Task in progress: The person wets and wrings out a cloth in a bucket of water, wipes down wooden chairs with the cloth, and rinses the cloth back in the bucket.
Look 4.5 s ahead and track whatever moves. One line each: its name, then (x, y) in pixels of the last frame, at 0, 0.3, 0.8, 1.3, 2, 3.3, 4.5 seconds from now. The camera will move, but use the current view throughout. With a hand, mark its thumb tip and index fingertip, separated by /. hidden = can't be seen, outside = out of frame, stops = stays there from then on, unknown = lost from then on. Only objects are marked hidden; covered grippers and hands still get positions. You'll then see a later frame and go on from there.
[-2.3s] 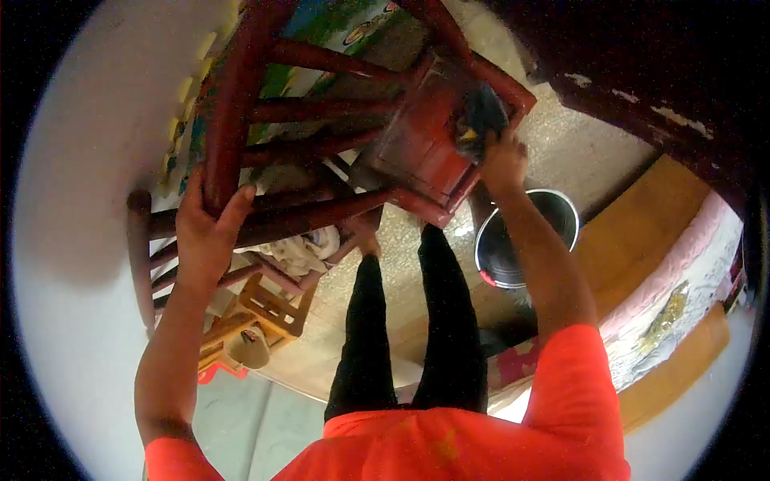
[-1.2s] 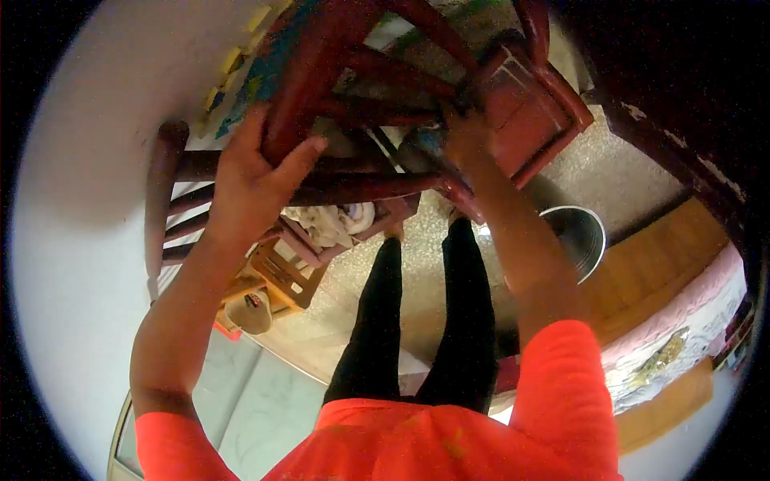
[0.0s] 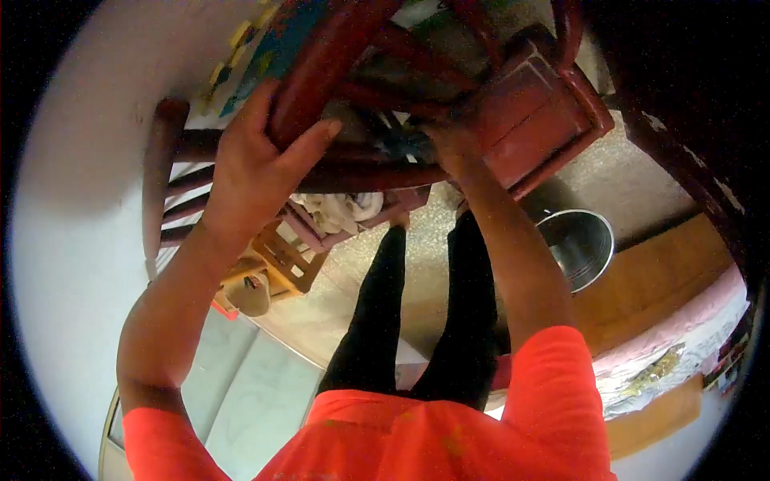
dark blue-grey cleaning cloth: (407, 143) (475, 171) (465, 159) (421, 137) (444, 140) (507, 188) hidden
red wooden chair with straight back spindles: (463, 106) (468, 105) (468, 106) (467, 102) (468, 101) (461, 88) (506, 36)
left hand: (332, 125)/(301, 94) (335, 126)/(308, 92) (333, 123)/(308, 90) (331, 118)/(299, 86) (328, 121)/(299, 92) (322, 120)/(297, 92) outside
right hand: (428, 150)/(421, 126) (490, 197)/(500, 176) (477, 182)/(483, 163) (429, 155)/(432, 134) (469, 157)/(468, 135) (504, 202)/(522, 185) unknown

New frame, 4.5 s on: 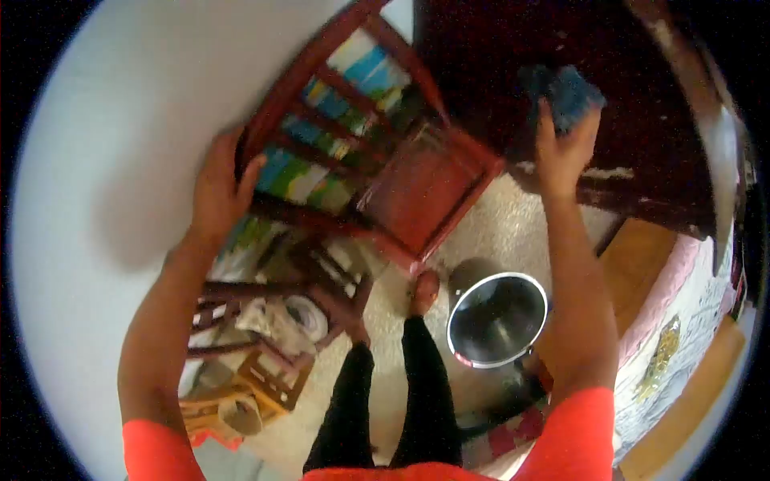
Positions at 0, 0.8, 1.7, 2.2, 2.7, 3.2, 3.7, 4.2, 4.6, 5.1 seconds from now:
dark blue-grey cleaning cloth: (565, 96) (404, 257) hidden hidden (339, 238) (353, 300) (367, 206) (356, 209) (375, 259) (378, 346)
red wooden chair with straight back spindles: (379, 168) (394, 181) (412, 188) (424, 193) (397, 174) (397, 174) (402, 180) (394, 189) (391, 196) (389, 185)
left hand: (259, 156)/(241, 128) (283, 147)/(271, 113) unknown
right hand: (537, 111)/(563, 97) (402, 279)/(404, 264) unknown

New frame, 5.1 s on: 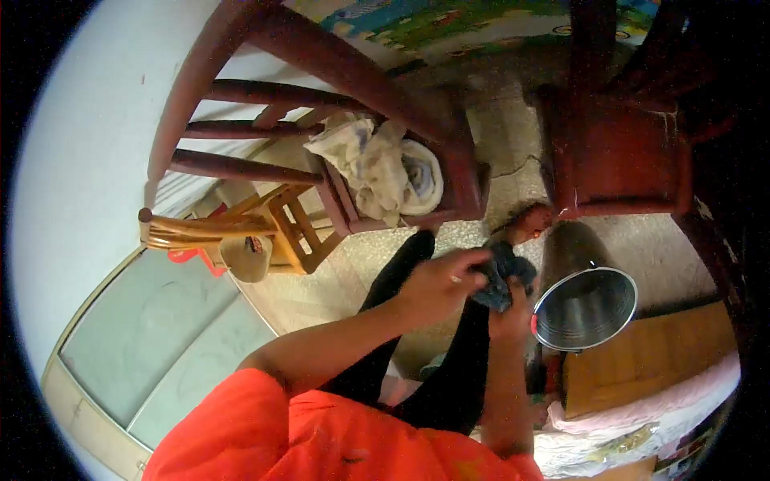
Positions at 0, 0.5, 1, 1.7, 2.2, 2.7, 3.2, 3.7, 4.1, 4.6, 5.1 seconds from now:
dark blue-grey cleaning cloth: (503, 275) (480, 305) (478, 307) (512, 311) (512, 307) (497, 285) (477, 283) (398, 155) (424, 185) (361, 216) (386, 226)
red wooden chair with lattice back: (337, 138) (337, 138) (337, 138) (337, 138) (337, 138) (337, 138) (337, 138) (327, 146) (330, 153) (341, 148) (333, 155)
white towel: (391, 166) (391, 166) (394, 171) (661, 179) (638, 150) stops
beige rag: (380, 174) (374, 210) (421, 246) (614, 269) (600, 236) (579, 288) stops
left hand: (474, 273)/(475, 250) (376, 222)/(370, 199) (437, 226)/(429, 202) (696, 272)/(700, 232) (645, 338)/(657, 307) (572, 350)/(586, 323) (298, 211)/(288, 201) (233, 148)/(239, 145) (234, 146)/(241, 144) stops
right hand: (515, 278)/(523, 262) (491, 312)/(498, 301) (492, 312)/(498, 298) (524, 315)/(525, 304) (523, 311)/(524, 298) (517, 307)/(511, 288) (479, 283)/(494, 263) (377, 194)/(370, 167) (426, 206)/(422, 194) (365, 232)/(366, 223) (382, 238)/(390, 227)

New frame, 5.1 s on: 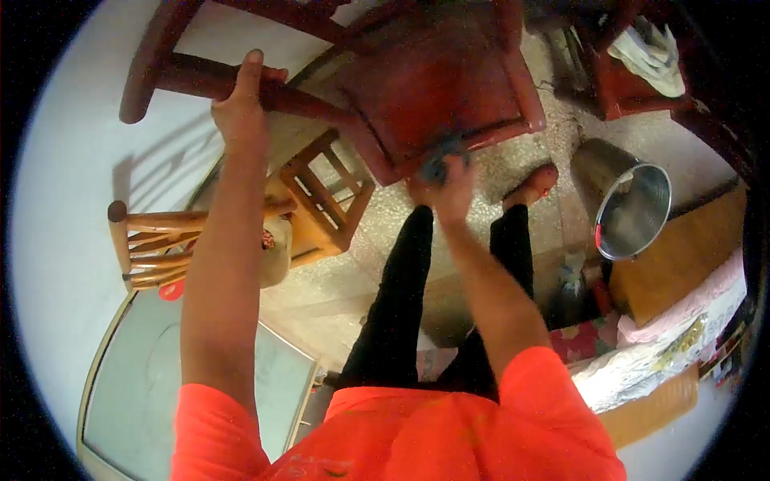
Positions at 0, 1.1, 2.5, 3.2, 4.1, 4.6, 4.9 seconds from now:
dark blue-grey cleaning cloth: (442, 159) (555, 25) outside hidden outside hidden (635, 46)
red wooden chair with lattice back: (391, 66) (407, 31) (509, 58) (455, 75) (460, 70) (476, 66) (523, 80)
left hand: (257, 55)/(266, 66) (257, 68)/(254, 75) (354, 62)/(347, 73) (364, 65)/(335, 84) (374, 63)/(344, 74) (276, 102)/(229, 90) outside
right hand: (437, 175)/(448, 158) (547, 59)/(562, 31) outside unknown

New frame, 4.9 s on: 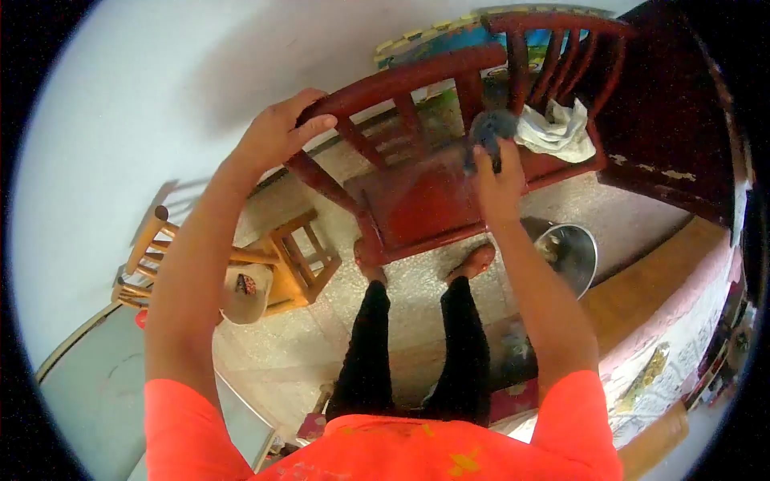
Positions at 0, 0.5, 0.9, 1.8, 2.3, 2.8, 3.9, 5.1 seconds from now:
dark blue-grey cleaning cloth: (490, 136) (380, 120) (390, 131) (373, 157) (385, 137) (410, 152) (382, 138) (451, 148)
red wooden chair with lattice back: (409, 174) (405, 163) (393, 166) (395, 169) (405, 163) (398, 162) (402, 162) (389, 176)
right hand: (474, 150)/(487, 139) (388, 127)/(410, 104) (390, 138)/(417, 119) (352, 167)/(372, 151) (371, 159)/(381, 148) (395, 168)/(402, 165) (369, 179)/(387, 161) (440, 176)/(442, 162)

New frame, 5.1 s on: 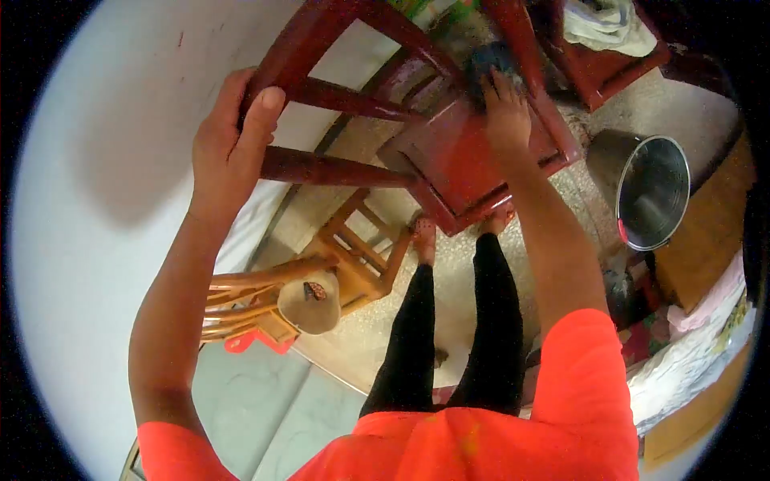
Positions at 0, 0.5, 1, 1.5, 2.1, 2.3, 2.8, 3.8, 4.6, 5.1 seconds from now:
dark blue-grey cleaning cloth: (491, 67) (449, 111) (488, 206) (670, 206) (615, 161) (612, 163) (639, 209) (634, 208) (614, 221) (623, 222)
red wooden chair with lattice back: (427, 126) (436, 118) (433, 114) (466, 128) stops
left hand: (275, 92)/(270, 81) (275, 87)/(271, 80) (272, 87)/(260, 66) (584, 289)/(590, 274) (639, 243)/(635, 238) (640, 235)/(636, 227) (638, 188)/(626, 188) (633, 188)/(621, 193) (646, 228)/(644, 220) (650, 238)/(640, 216)
right hand: (490, 107)/(487, 89) (421, 135)/(435, 115) (502, 220)/(506, 196) (653, 225)/(664, 212) (613, 188)/(615, 180) (607, 185)/(607, 183) (643, 227)/(644, 224) (650, 230)/(648, 219) (549, 128)/(548, 127) (567, 146)/(565, 143)

